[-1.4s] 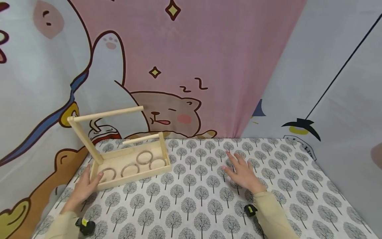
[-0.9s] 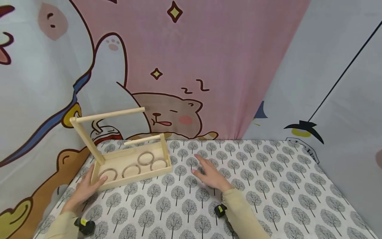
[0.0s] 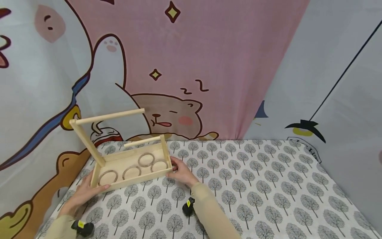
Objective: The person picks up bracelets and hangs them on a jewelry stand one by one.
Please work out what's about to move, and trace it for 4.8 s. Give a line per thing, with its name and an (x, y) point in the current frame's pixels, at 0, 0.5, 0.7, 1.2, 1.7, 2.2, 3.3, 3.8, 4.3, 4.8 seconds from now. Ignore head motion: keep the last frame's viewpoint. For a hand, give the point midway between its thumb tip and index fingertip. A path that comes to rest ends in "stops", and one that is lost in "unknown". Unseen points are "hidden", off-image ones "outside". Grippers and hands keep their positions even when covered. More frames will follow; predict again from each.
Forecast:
wooden jewelry stand: (130, 163) (130, 163) (132, 163) (136, 163) (143, 162) (154, 160) (181, 159) (193, 160) (197, 161) (198, 161)
translucent pink bracelet: (132, 173) (133, 173) (134, 173) (139, 174) (145, 172) (156, 170) (181, 170) (192, 170) (197, 172) (197, 172)
translucent pink bracelet: (146, 160) (147, 160) (149, 160) (153, 160) (159, 159) (170, 157) (195, 159) (206, 160) (211, 161) (211, 161)
left hand: (105, 175) (105, 177) (105, 180) (109, 178) (118, 176) (129, 172) (156, 168) (168, 168) (172, 170) (172, 170)
right hand: (171, 166) (170, 164) (170, 164) (174, 164) (181, 163) (193, 162) (220, 167) (233, 169) (238, 171) (238, 172)

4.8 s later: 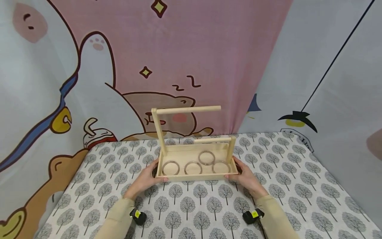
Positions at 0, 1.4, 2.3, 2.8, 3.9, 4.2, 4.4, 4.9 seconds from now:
right hand: (234, 166) (205, 166) (190, 164) (191, 164) (185, 166) stops

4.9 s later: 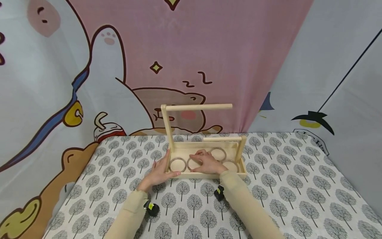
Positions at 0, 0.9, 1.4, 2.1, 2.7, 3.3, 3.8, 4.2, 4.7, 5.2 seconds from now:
translucent pink bracelet: (196, 164) (194, 162) (192, 162) (186, 158) (183, 147) (197, 133) (211, 125) (222, 125) (233, 123) (238, 116)
right hand: (194, 164) (193, 160) (191, 159) (184, 156) (183, 146) (199, 132) (214, 125) (225, 123) (237, 121) (241, 114)

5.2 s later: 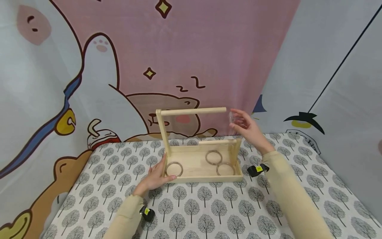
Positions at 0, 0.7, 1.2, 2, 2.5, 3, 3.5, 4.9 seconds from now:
translucent pink bracelet: (232, 119) (224, 109) (218, 106) (209, 105) (200, 108) (191, 112) (189, 117) (188, 116)
right hand: (235, 117) (227, 107) (222, 105) (212, 104) (204, 108) (193, 111) (191, 114) (199, 117)

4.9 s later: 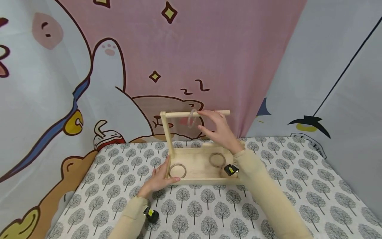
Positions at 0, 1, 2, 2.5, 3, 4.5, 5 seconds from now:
translucent pink bracelet: (217, 159) (217, 159) (217, 159) (217, 159) (217, 159) (209, 165) (203, 167)
right hand: (203, 119) (205, 142) (203, 161) (208, 160) (213, 158) (208, 167) (203, 168)

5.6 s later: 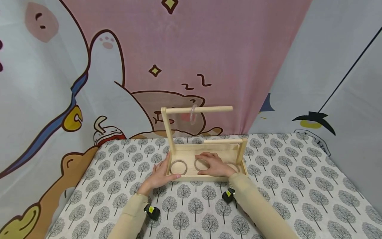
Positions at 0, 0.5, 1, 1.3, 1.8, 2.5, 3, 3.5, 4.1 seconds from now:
translucent pink bracelet: (202, 165) (200, 165) (199, 164) (199, 164) (198, 163) (195, 162) (194, 157) (196, 152) (204, 148)
right hand: (201, 165) (198, 165) (198, 163) (198, 160) (196, 160) (193, 159) (193, 155) (196, 151) (206, 145)

